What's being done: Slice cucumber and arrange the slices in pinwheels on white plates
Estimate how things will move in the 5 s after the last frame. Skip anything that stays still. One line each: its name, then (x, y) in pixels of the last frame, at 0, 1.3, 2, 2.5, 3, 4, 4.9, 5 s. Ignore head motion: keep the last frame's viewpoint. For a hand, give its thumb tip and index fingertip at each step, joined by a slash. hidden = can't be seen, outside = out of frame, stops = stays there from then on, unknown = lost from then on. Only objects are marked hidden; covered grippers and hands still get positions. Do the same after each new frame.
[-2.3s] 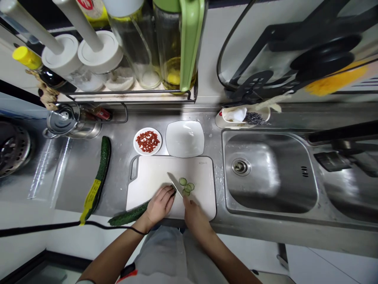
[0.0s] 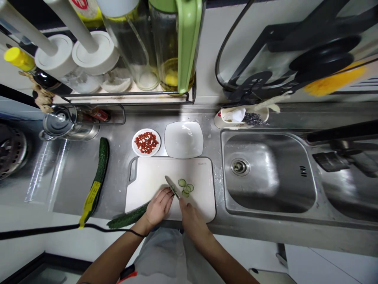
kitchen knife: (174, 188) (181, 202) (179, 196) (175, 190) (173, 187) (179, 194) (177, 199) (177, 199)
cucumber with a cut end: (136, 214) (137, 214) (136, 214) (136, 214) (136, 214) (129, 184) (123, 189) (115, 199)
left hand: (171, 199)/(176, 193) (172, 200)/(176, 194) (171, 199)/(175, 194) (171, 200)/(175, 193) (171, 199)/(176, 193) (133, 184)/(128, 172) (131, 185)/(125, 175) (133, 185)/(129, 174)
right hand: (188, 209)/(181, 203) (201, 229)/(190, 216) (197, 221)/(187, 212) (192, 214)/(183, 207) (188, 210)/(181, 201) (201, 217)/(190, 203) (199, 219)/(190, 209) (199, 219)/(190, 209)

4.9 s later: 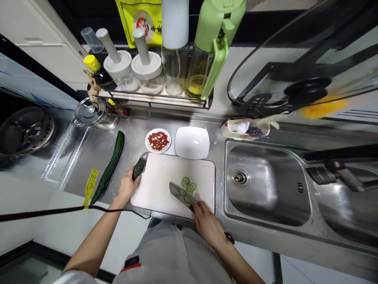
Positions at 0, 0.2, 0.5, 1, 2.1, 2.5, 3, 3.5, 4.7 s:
kitchen knife: (180, 194) (181, 194) (180, 194) (183, 192) (198, 205) (194, 207) (189, 206) (189, 199) (184, 199)
cucumber with a cut end: (131, 179) (124, 186) (124, 186) stops
cucumber slice: hidden hidden hidden hidden hidden (181, 188) (177, 183) stops
right hand: (200, 214)/(192, 205) (200, 214)/(192, 205) (199, 214)/(192, 205) (198, 211)/(194, 204) (209, 221)/(200, 214) (212, 229)/(203, 218) (207, 227)/(198, 219) (202, 216)/(197, 211) (198, 217)/(191, 211)

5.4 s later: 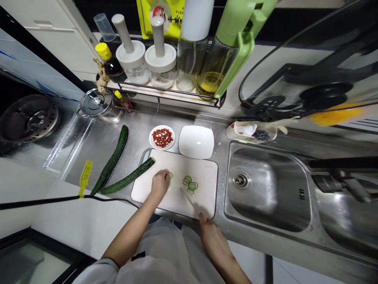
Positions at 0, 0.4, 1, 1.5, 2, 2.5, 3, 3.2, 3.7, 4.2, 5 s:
cucumber slice: hidden hidden (185, 181) (177, 181) (178, 181) (178, 181) (173, 175) (166, 170) stops
left hand: (167, 175)/(170, 174) (181, 182)/(183, 178) (182, 182)/(185, 182) (173, 181)/(175, 181) (173, 180)/(175, 181) (173, 180)/(175, 181) (168, 176)/(170, 178) (162, 171)/(164, 172) (174, 174)/(176, 171) (185, 180)/(187, 178) (186, 179)/(188, 180)
right hand: (208, 228)/(199, 216) (209, 228)/(199, 215) (209, 228)/(199, 216) (204, 220)/(197, 212) (200, 215)/(194, 210) (200, 216)/(192, 208) (208, 228)/(198, 217) stops

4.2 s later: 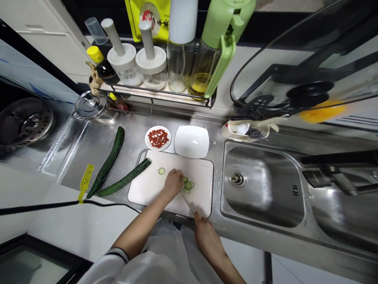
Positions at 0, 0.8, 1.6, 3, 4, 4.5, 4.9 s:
kitchen knife: (187, 201) (187, 201) (187, 200) (183, 196) (182, 193) (186, 199) (186, 199)
cucumber slice: hidden (185, 179) (180, 177) (173, 181) (173, 181) (170, 177) (162, 170)
left hand: (182, 180)/(183, 178) (182, 178)/(184, 179) (176, 178)/(180, 178) (169, 181)/(172, 182) (169, 180)/(171, 181) (166, 178)/(168, 178) (157, 172)/(159, 169)
right hand: (205, 227)/(195, 214) (203, 226)/(195, 214) (205, 227)/(196, 216) (198, 216)/(191, 211) (196, 213)/(189, 206) (205, 225)/(196, 216) (204, 225)/(196, 216)

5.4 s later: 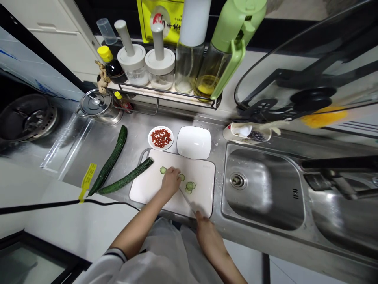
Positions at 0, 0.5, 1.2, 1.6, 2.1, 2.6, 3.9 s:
cucumber slice: (182, 177) (183, 176) (180, 178) (178, 181) (177, 181) (177, 181) (164, 170)
left hand: (179, 177)/(180, 173) (182, 176)/(184, 176) (179, 178)/(180, 178) (173, 182)/(175, 183) (172, 180)/(174, 182) (173, 180)/(175, 182) (163, 172)/(164, 169)
right hand: (204, 225)/(196, 216) (204, 224)/(196, 215) (207, 225)/(198, 217) (204, 220)/(198, 216) (201, 215)/(194, 210) (201, 212)/(194, 208) (207, 221)/(199, 215)

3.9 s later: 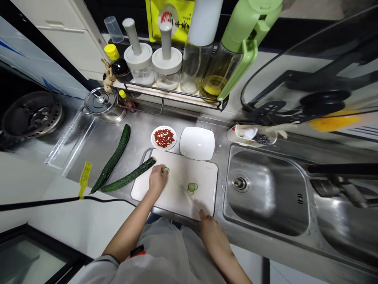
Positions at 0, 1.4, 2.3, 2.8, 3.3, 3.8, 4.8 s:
cucumber slice: (192, 186) (181, 181) (178, 180) (178, 181) (169, 171) (168, 171) (165, 170)
left hand: (165, 172)/(166, 169) (178, 181)/(181, 180) (174, 180)/(177, 179) (174, 179)/(177, 179) (167, 172)/(168, 172) (169, 172)/(171, 170) (193, 188)/(194, 188)
right hand: (209, 224)/(200, 216) (210, 228)/(201, 218) (201, 214)/(194, 208) (201, 216)/(193, 209) (207, 226)/(199, 215) stops

